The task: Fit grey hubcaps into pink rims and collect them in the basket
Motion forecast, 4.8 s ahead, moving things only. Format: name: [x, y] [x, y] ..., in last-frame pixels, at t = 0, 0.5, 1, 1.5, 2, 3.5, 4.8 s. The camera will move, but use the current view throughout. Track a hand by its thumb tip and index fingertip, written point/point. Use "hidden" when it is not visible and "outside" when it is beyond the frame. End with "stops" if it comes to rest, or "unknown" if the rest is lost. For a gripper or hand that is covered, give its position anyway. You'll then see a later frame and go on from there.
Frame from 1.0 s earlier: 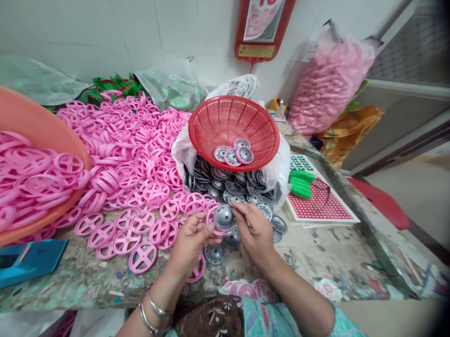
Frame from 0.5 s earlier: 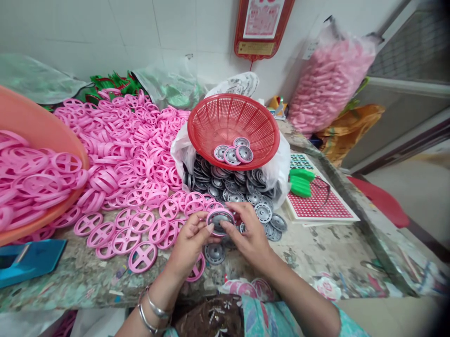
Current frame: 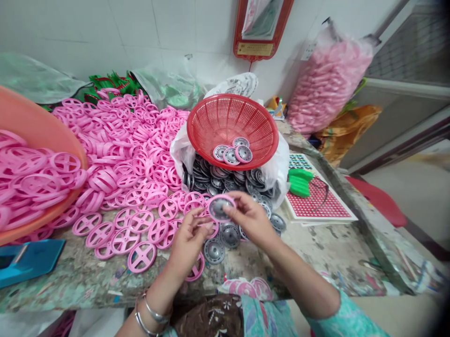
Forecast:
pink wheel rim: [221, 208] [225, 141] stops
grey hubcap: [221, 209] [225, 140] stops
pink wheel rim: [194, 266] [194, 263] [194, 253] [206, 238] [211, 237] [231, 152] [231, 152]
grey hubcap: [230, 235] [228, 234] [230, 233] [210, 238] [212, 239] [232, 152] [232, 152]
pink wheel rim: hidden [209, 227] [209, 227] hidden hidden [211, 220] [191, 213]
left hand: [211, 222]/[205, 211] [193, 258]/[197, 254] [197, 261]/[200, 251] [204, 236]/[201, 235] [210, 231]/[209, 232] [212, 216]/[207, 213] [192, 211]/[189, 198]
right hand: [226, 206]/[224, 198] [228, 229]/[221, 221] [233, 235]/[226, 228] [216, 238]/[213, 225] [216, 238]/[211, 224] [235, 208]/[240, 210] [243, 199]/[239, 197]

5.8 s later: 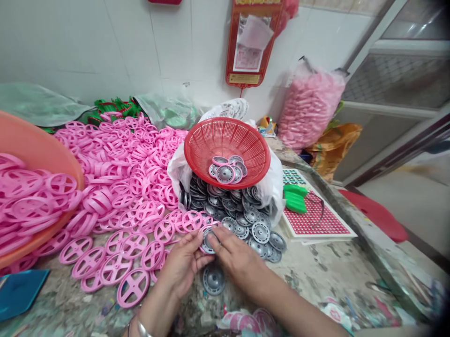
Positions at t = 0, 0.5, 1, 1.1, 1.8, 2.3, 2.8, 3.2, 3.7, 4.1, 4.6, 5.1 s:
pink wheel rim: [207, 239] [212, 248] [213, 258] [209, 254] [221, 207] [208, 165] stops
grey hubcap: [210, 240] [212, 250] [212, 260] [209, 256] [219, 209] hidden hidden hidden hidden hidden hidden hidden
pink wheel rim: hidden [192, 221] [192, 221] [192, 221] [192, 221] [192, 219] [192, 222] [214, 233] [220, 244] [217, 243] [218, 247] [223, 155]
grey hubcap: hidden hidden hidden hidden hidden [229, 226] [228, 222] [220, 229] [221, 246] [218, 245] [218, 250] [225, 154]
left hand: [206, 235]/[202, 232] [207, 243]/[210, 233] [214, 253]/[216, 248] [211, 250]/[212, 242] [204, 248]/[200, 231] [197, 230]/[197, 223] [193, 225]/[192, 222] [208, 234]/[203, 232] [218, 246]/[211, 242] [228, 257]/[214, 244] [225, 264]/[214, 238] [226, 286]/[232, 276]
right hand: [222, 254]/[206, 239] [217, 249]/[210, 231] [215, 256]/[209, 246] [213, 254]/[207, 242] [229, 208]/[226, 198] [229, 230]/[226, 219] [230, 230]/[224, 216] [224, 230]/[225, 218] [224, 244]/[223, 225] [226, 245]/[223, 228] [224, 247]/[220, 242] [221, 245]/[215, 224]

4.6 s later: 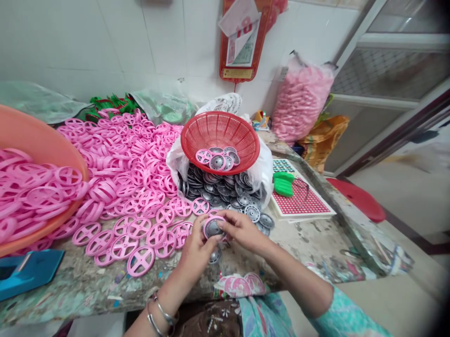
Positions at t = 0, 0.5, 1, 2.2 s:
pink wheel rim: [214, 227] [218, 147] stops
grey hubcap: [214, 228] [218, 145] [218, 145] hidden
left hand: [220, 236]/[210, 217] [221, 256]/[226, 249] [218, 254]/[222, 250] [233, 287]/[249, 268]
right hand: [218, 220]/[215, 218] [215, 217]/[211, 203] [274, 262]/[260, 248] [305, 287]/[300, 269]

